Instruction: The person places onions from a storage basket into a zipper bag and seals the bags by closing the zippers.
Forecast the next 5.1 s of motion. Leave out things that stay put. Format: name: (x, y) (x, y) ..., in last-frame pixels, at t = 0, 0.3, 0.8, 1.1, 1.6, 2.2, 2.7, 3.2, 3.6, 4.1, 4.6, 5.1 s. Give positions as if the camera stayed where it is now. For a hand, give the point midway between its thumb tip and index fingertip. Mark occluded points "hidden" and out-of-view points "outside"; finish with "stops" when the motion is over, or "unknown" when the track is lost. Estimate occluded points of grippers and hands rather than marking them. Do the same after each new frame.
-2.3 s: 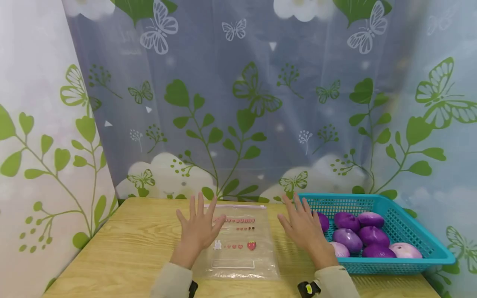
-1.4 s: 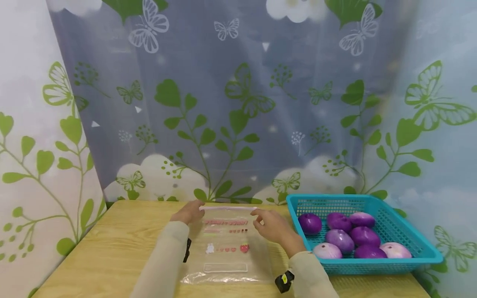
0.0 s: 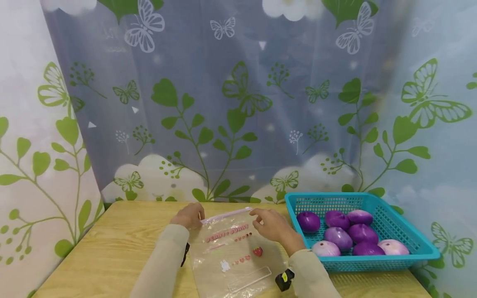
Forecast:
clear zipper bag with pink zip: (234, 254) (232, 253) (216, 251) (200, 246) (191, 210) (208, 220) (220, 252) (222, 253) (226, 254) (225, 262) (225, 254) (231, 249)
left hand: (204, 219) (198, 217) (186, 207) (180, 198) (174, 168) (194, 192) (211, 211) (214, 211) (220, 217) (231, 223) (231, 205) (222, 204)
right hand: (251, 216) (250, 216) (249, 218) (246, 219) (246, 217) (246, 214) (238, 203) (238, 205) stops

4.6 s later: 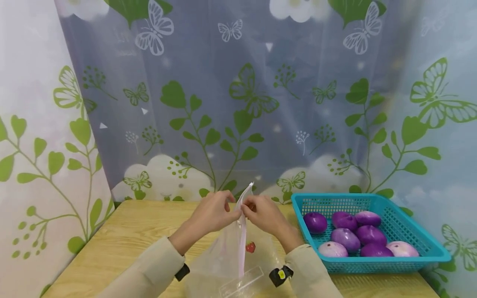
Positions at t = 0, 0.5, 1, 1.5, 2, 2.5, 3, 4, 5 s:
clear zipper bag with pink zip: (233, 252) (238, 247) (217, 217) (223, 237) (242, 265) (213, 254) (209, 258) (208, 249) (204, 249)
left hand: (238, 204) (229, 204) (213, 180) (224, 197) (244, 224) (253, 235) (248, 234) (237, 233) (235, 227)
right hand: (242, 206) (243, 206) (245, 205) (246, 214) (262, 225) (264, 236) (262, 237) (255, 240) (250, 241)

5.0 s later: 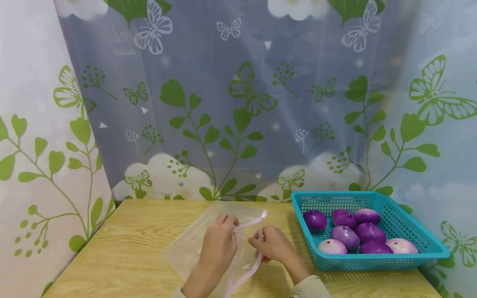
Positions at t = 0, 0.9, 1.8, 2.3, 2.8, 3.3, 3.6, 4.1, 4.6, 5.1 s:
clear zipper bag with pink zip: (204, 247) (226, 248) (203, 251) (196, 251) (218, 254) stops
left hand: (234, 225) (221, 219) (235, 232) (231, 225) (219, 218) (217, 221) (221, 221) (219, 220) (222, 225) (223, 228)
right hand: (250, 239) (256, 239) (261, 237) (249, 241) (255, 237) (256, 235) (251, 232) stops

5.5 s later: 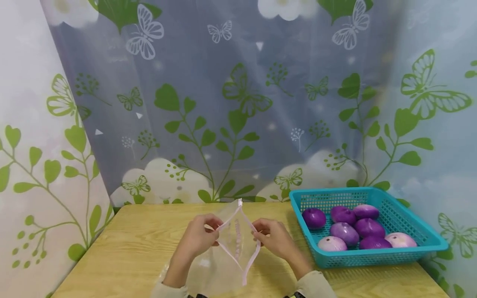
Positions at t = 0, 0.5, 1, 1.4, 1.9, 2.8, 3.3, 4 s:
right hand: (252, 227) (255, 227) (253, 228) (252, 228) (254, 231) (253, 227) (258, 214) (289, 198)

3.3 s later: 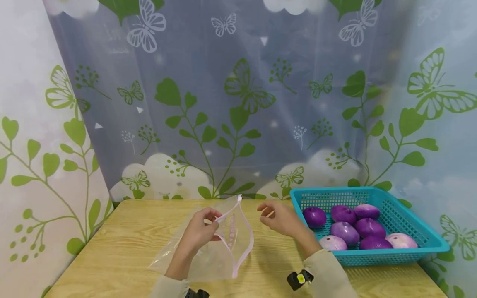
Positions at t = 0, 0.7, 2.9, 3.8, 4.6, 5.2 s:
dark purple onion: (315, 217) (315, 217) (315, 219) (313, 217) (309, 205) (294, 190)
right hand: (259, 212) (289, 196) (305, 209) (303, 208) (301, 197) (287, 183)

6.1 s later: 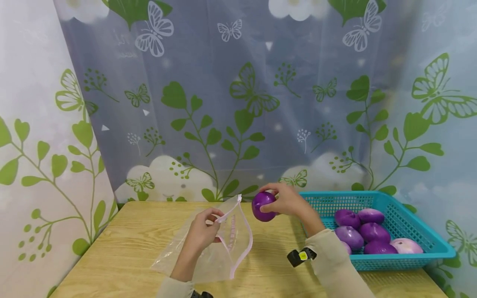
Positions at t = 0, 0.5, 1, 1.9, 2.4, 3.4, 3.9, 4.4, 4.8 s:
dark purple onion: (265, 206) (252, 213) (246, 219) (223, 222) (221, 223) (222, 228) (222, 230) stops
right hand: (259, 199) (248, 206) (242, 210) (243, 212) (246, 209) (277, 203) (289, 204) (296, 204) (307, 207)

